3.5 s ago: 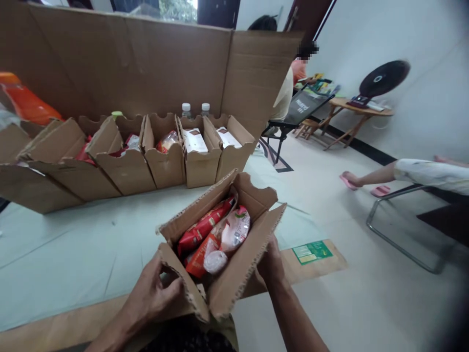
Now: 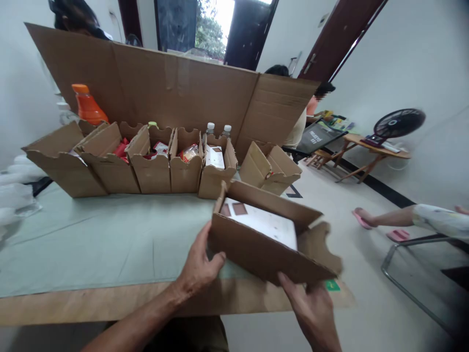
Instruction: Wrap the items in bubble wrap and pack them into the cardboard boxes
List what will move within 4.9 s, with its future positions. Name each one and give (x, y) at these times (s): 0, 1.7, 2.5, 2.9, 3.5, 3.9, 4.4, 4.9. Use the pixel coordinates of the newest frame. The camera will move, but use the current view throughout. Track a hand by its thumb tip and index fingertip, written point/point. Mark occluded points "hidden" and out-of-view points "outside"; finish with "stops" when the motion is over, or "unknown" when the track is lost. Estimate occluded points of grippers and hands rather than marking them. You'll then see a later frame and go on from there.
cardboard box with white carton: (271, 238) (208, 191) stops
flat bubble wrap strip: hidden (3, 247) (165, 271) (170, 276) (174, 257) (182, 257) (199, 248) (121, 261)
left hand: (220, 250)/(215, 219) outside (133, 237)/(176, 241) (121, 242)/(160, 243) (129, 250)/(127, 224) (155, 257)/(163, 248) (144, 247)/(144, 233) (15, 261)/(21, 245)

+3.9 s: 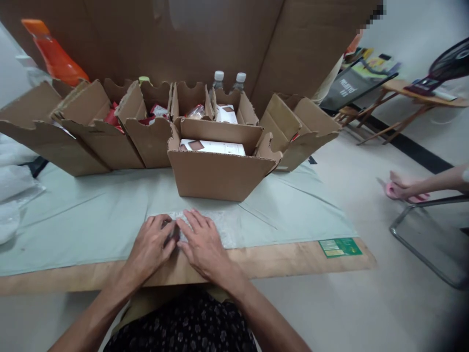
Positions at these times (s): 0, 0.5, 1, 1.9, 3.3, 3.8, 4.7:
flat bubble wrap strip: (198, 229) (214, 220) (140, 236) outside stops
curled bubble wrap strip: (7, 227) (7, 227) (7, 227) outside (200, 235) (203, 239) (197, 228)
left hand: (171, 233)/(179, 224) (158, 224)/(156, 211) (28, 247)/(31, 231) outside (164, 264)/(151, 259) (171, 246)/(155, 258) (139, 235)/(144, 217)
right hand: (183, 240)/(179, 220) (227, 221)/(234, 214) (145, 227)/(155, 224) outside (232, 226)/(231, 224) (236, 235)/(234, 233) (232, 227)/(232, 210)

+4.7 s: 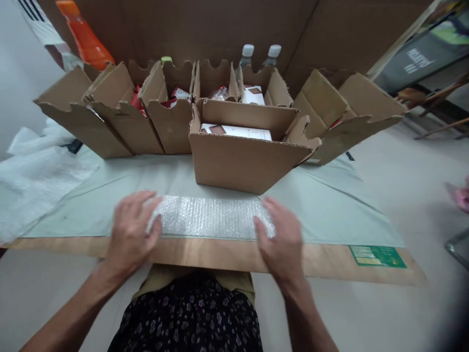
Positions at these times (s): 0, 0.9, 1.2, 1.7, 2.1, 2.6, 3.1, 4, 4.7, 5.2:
curled bubble wrap strip: (213, 217) (216, 223) (190, 246) (166, 224) (161, 203) (163, 218) (164, 217) (159, 241) (296, 173) (279, 129)
left hand: (159, 217)/(164, 200) (157, 219)/(154, 221) (145, 180)/(147, 173) (152, 276)/(168, 244) (162, 228)/(155, 202) (159, 249)/(164, 237) (159, 249)/(162, 233) (166, 242)/(172, 228) (203, 219)/(207, 201) (206, 214)/(213, 208)
right hand: (250, 219)/(253, 202) (272, 220)/(272, 221) (225, 272)/(230, 238) (200, 250)/(192, 245) (194, 242)/(185, 228) (182, 237)/(174, 235) (182, 245)/(173, 239) (192, 238)/(192, 228) (311, 171)/(309, 161) (283, 123)/(285, 128)

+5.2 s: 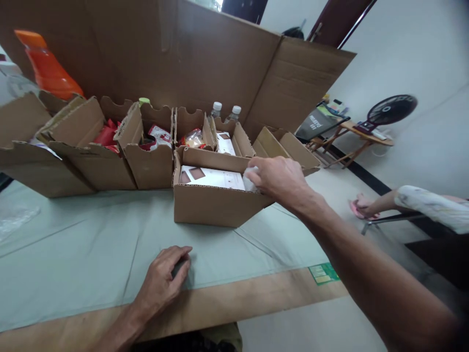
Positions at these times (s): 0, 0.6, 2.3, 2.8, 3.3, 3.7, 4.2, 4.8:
cardboard box with white carton: (218, 191) (218, 191) (279, 225) (282, 215) (274, 199) (266, 173) (260, 161) (260, 161)
cardboard box with white carton: (230, 139) (230, 139) (230, 139) (230, 139) (230, 139) (230, 139) (230, 139) (231, 168)
left hand: (186, 261)/(194, 251) (169, 244)/(167, 229) (270, 349)/(282, 285) (269, 322)/(290, 278) (270, 283)/(287, 252) (271, 237)/(274, 214) (236, 270)/(248, 251) (196, 308)/(211, 297)
right hand: (252, 172)/(253, 174) (302, 191)/(297, 185) unknown

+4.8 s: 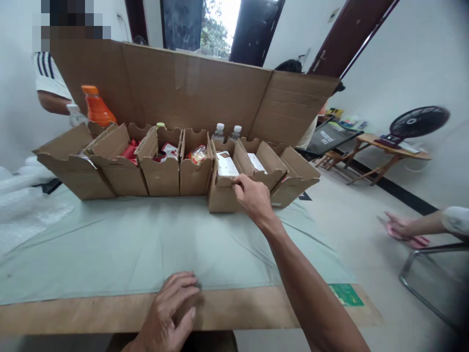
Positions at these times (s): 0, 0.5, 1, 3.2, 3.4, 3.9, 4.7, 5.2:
cardboard box with white carton: (227, 178) (271, 265) (198, 200) (191, 194) stops
flat bubble wrap strip: (31, 221) (31, 221) (31, 221) (168, 327) (194, 320) (196, 305) (203, 273) (198, 275)
left hand: (188, 305)/(202, 294) (211, 275)/(208, 230) (165, 219)/(163, 202) unknown
right hand: (235, 185)/(231, 186) (336, 337)/(353, 291) (223, 237)/(226, 214) (219, 311)/(189, 287) (235, 271)/(231, 245) (229, 334)/(225, 301) (217, 317)/(216, 290) (215, 293)/(208, 284)

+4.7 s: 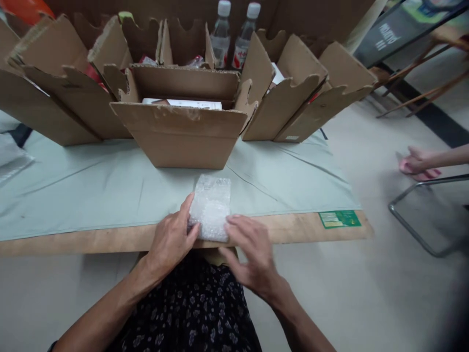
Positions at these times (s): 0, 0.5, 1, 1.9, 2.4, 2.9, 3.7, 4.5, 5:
cardboard box with white carton: (187, 119) (187, 119) (187, 119) (187, 119) (187, 119) (187, 119) (135, 167) (209, 134) (232, 136)
flat bubble wrap strip: (211, 208) (201, 207) (193, 214) (191, 215) (222, 55) hidden hidden hidden hidden
left hand: (194, 222)/(193, 195) (190, 225)/(198, 216) (190, 224)/(196, 213) (194, 225)/(198, 227) (184, 204)/(190, 203) (179, 205)/(185, 200) (124, 210)/(103, 182) (216, 230)/(208, 189) (244, 234)/(251, 194)
right hand: (225, 240)/(223, 220) (223, 222)/(215, 215) (215, 222)/(208, 217) (224, 223)/(222, 215) (260, 71)/(256, 71) (246, 84)/(240, 78) (205, 197)/(205, 167) (248, 126)/(249, 109) (270, 132)/(255, 120)

